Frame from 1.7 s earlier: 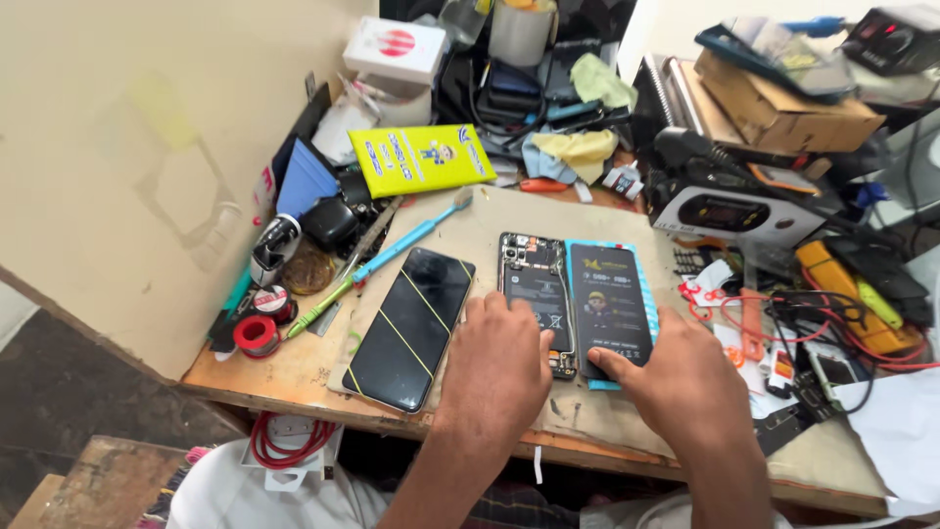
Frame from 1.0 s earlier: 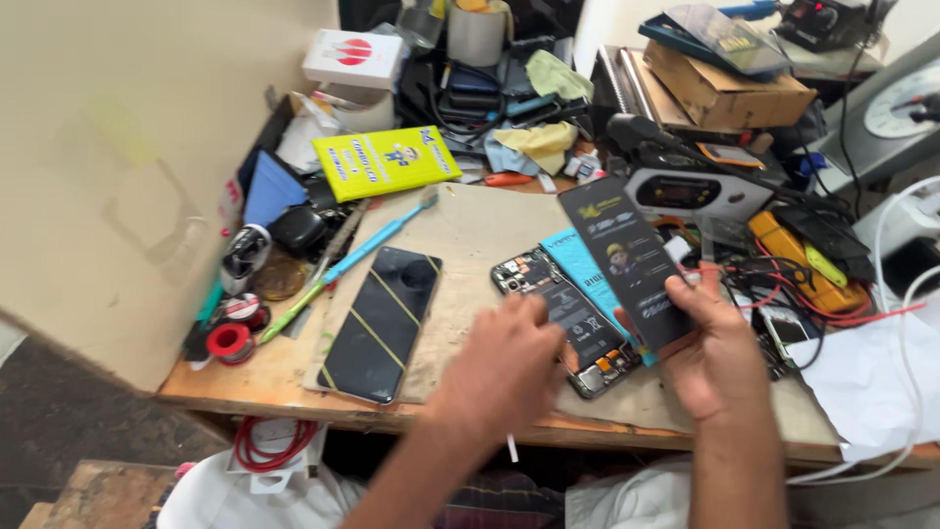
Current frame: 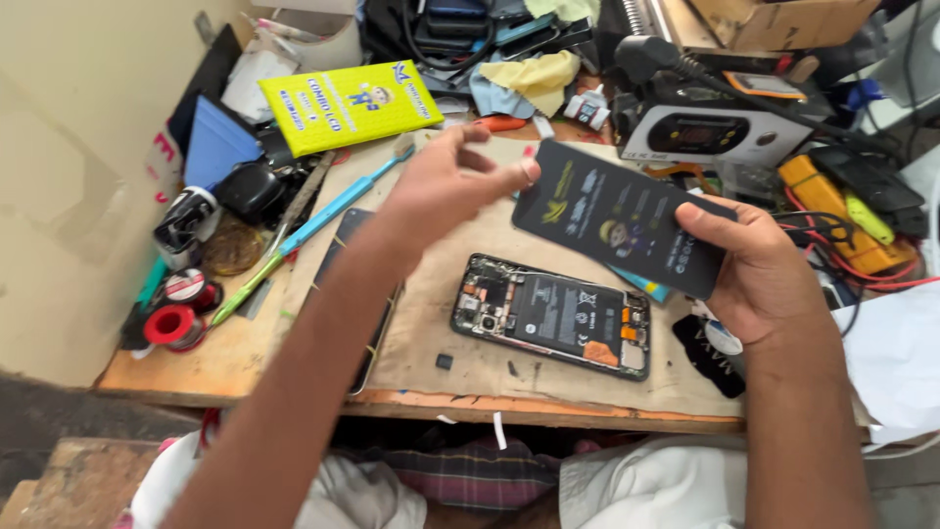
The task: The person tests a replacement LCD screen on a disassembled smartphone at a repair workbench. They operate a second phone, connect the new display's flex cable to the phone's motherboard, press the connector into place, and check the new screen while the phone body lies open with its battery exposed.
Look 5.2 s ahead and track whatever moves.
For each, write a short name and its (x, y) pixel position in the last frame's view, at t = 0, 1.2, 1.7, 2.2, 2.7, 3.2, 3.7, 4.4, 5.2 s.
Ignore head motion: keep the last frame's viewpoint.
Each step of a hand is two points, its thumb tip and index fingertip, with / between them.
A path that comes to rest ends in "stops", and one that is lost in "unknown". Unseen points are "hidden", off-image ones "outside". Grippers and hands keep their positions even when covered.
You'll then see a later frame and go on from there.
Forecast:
black replacement LCD screen with printed film: (623, 219) (588, 240) (584, 232) (578, 234) (577, 226) (577, 225) (577, 225) (583, 229) (586, 230)
opened smartphone with exposed battery: (551, 316) (555, 345) (561, 350) (562, 350) (562, 348) (562, 358) (563, 360) (575, 368) (593, 381)
left hand: (532, 171)/(491, 135) (540, 211)/(552, 196) (541, 202)/(554, 186) (547, 209)/(557, 191) (548, 202)/(556, 187) (548, 203)/(557, 187) (546, 202)/(553, 184) (549, 208)/(552, 192) (558, 207)/(561, 191)
right hand: (692, 206)/(671, 198) (673, 343)/(688, 320) (684, 345)/(693, 319) (686, 346)/(691, 325) (680, 343)/(694, 316) (688, 357)/(701, 335) (690, 358)/(700, 337) (708, 367)/(705, 341) (728, 384)/(736, 351)

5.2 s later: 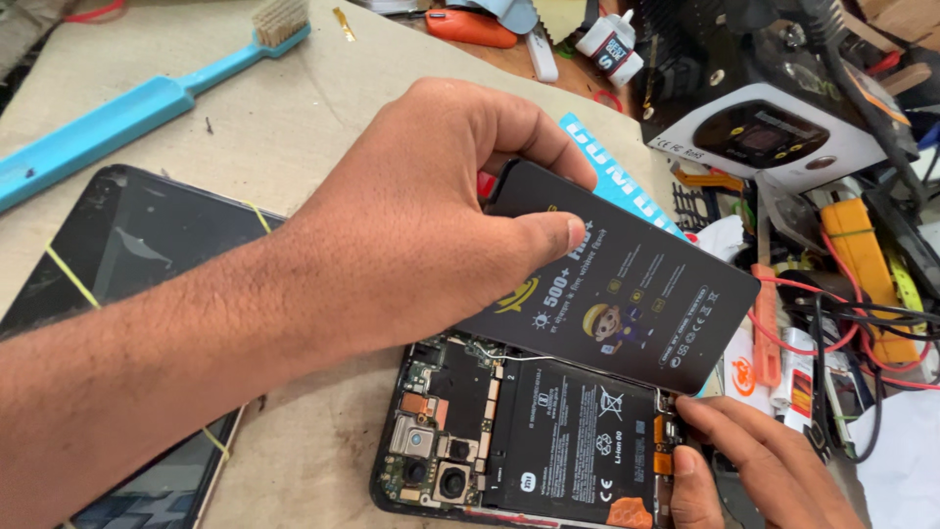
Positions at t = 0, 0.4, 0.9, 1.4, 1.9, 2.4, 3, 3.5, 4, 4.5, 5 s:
black replacement LCD screen with printed film: (605, 279) (598, 275) (576, 278) (577, 276) (571, 276) (568, 273) (567, 274) (569, 276) (572, 273) stops
opened smartphone with exposed battery: (529, 438) (539, 429) (550, 418) (545, 419) (545, 419) (540, 418) (536, 419) (541, 420) stops
left hand: (568, 231)/(568, 196) (558, 229)/(560, 201) (535, 225)/(532, 182) (528, 225)/(539, 155) (525, 223)/(542, 164) (520, 222)/(543, 168) (510, 226)/(536, 176) (509, 225)/(534, 172) (522, 221)/(543, 172) (512, 222)/(534, 167) (516, 217)/(536, 160)
right hand: (680, 450)/(692, 410) (690, 447)/(684, 404) (711, 453)/(687, 397) (696, 437)/(693, 400) (674, 430)/(690, 394) stops

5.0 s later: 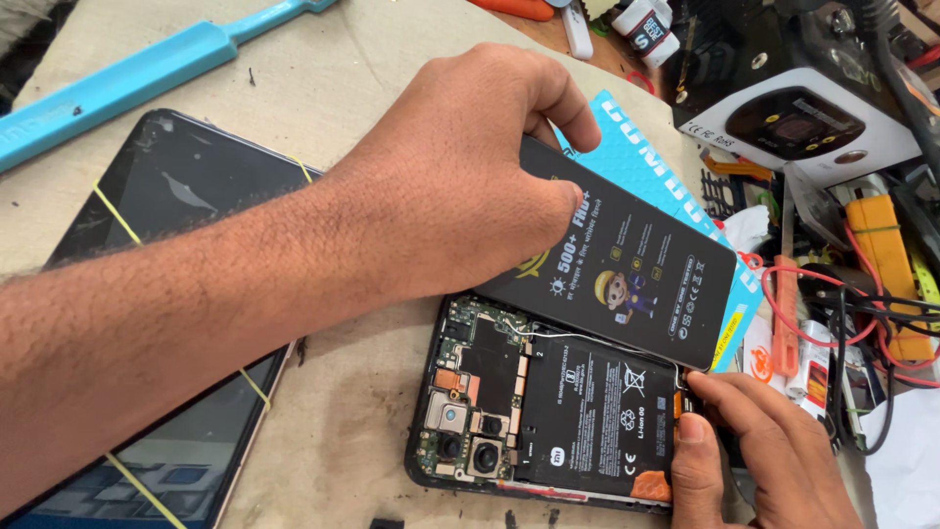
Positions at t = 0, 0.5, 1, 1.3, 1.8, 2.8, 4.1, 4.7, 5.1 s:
black replacement LCD screen with printed film: (604, 254) (600, 257) (595, 262) (598, 262) (600, 263) (582, 223) (584, 239) stops
opened smartphone with exposed battery: (554, 401) (554, 400) (545, 400) (551, 400) (544, 392) (532, 323) (542, 370) (542, 346) (550, 350)
left hand: (546, 194)/(568, 138) (564, 188)/(568, 147) (542, 198)/(528, 180) (553, 204)/(549, 163) (547, 205)/(539, 164) (563, 141)/(559, 104) (413, 471)/(400, 338) (535, 473)/(533, 445) (552, 500)/(545, 471)
right hand: (687, 419)/(703, 383) (693, 415)/(700, 377) (690, 430)/(691, 375) (718, 422)/(703, 374) (712, 427)/(687, 372) (513, 387)/(608, 274) (548, 442)/(628, 334) (577, 370)/(542, 304) (580, 371)/(538, 307)

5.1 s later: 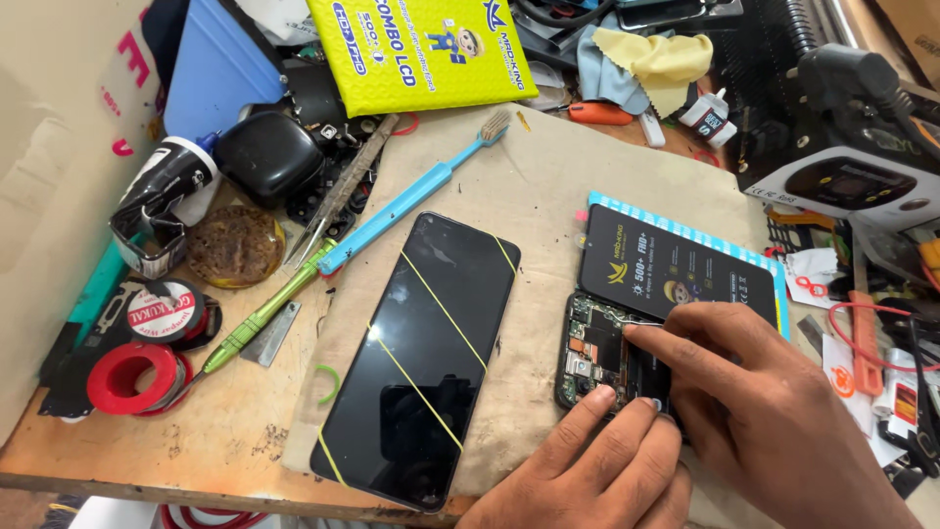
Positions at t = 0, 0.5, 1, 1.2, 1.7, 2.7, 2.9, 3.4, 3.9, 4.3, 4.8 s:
left hand: (667, 490)/(659, 468) (655, 503)/(650, 486) (622, 463)/(600, 419) (620, 460)/(599, 419) (608, 469)/(604, 413) (608, 482)/(605, 423) (612, 468)/(604, 416) (612, 475)/(603, 423) (610, 466)/(604, 417) (633, 462)/(623, 401) (616, 435)/(654, 351)
right hand: (681, 392)/(641, 336) (666, 377)/(631, 327) (696, 449)/(642, 388) (688, 440)/(634, 387) (669, 445)/(630, 397) (681, 440)/(633, 375) (683, 441)/(632, 375) (688, 397)/(636, 344) (691, 378)/(636, 330) (850, 380)/(837, 337) (690, 438)/(733, 377)

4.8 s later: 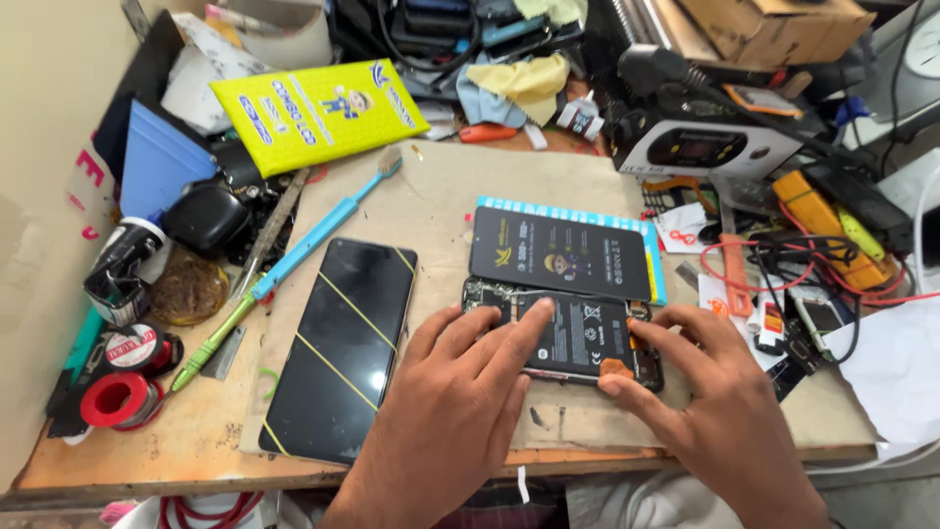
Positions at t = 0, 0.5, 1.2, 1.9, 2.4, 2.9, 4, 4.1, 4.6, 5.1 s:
left hand: (526, 386)/(539, 310) (506, 381)/(507, 329) (497, 390)/(501, 354) (504, 397)/(506, 354) (501, 399)/(505, 352) (498, 399)/(503, 361) (501, 404)/(503, 370) (501, 404)/(504, 369) (506, 404)/(505, 367) (504, 409)/(497, 369)
right hand: (611, 385)/(640, 325) (625, 391)/(647, 345) (635, 414)/(646, 358) (568, 392)/(637, 331) (559, 390)/(633, 344) (558, 396)/(638, 363) (560, 400)/(635, 342) (561, 401)/(637, 335) (562, 398)/(645, 313) (571, 407)/(654, 317)

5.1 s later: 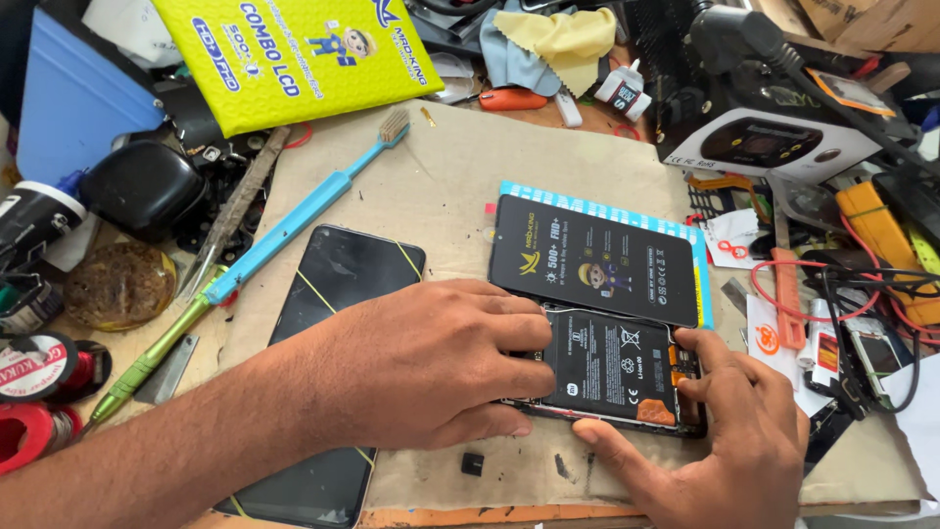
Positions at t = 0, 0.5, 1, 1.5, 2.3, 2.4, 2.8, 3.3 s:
left hand: (517, 445)/(510, 396) (537, 461)/(526, 401) (574, 426)/(531, 393) (566, 423)/(527, 387) (567, 425)/(529, 389) (567, 424)/(530, 383) outside outside
right hand: (581, 429)/(685, 337) (589, 442)/(689, 338) (654, 401)/(677, 366) (627, 402)/(663, 353) (626, 406)/(665, 353) (628, 406)/(671, 347) (672, 390)/(710, 350) outside/(697, 516)

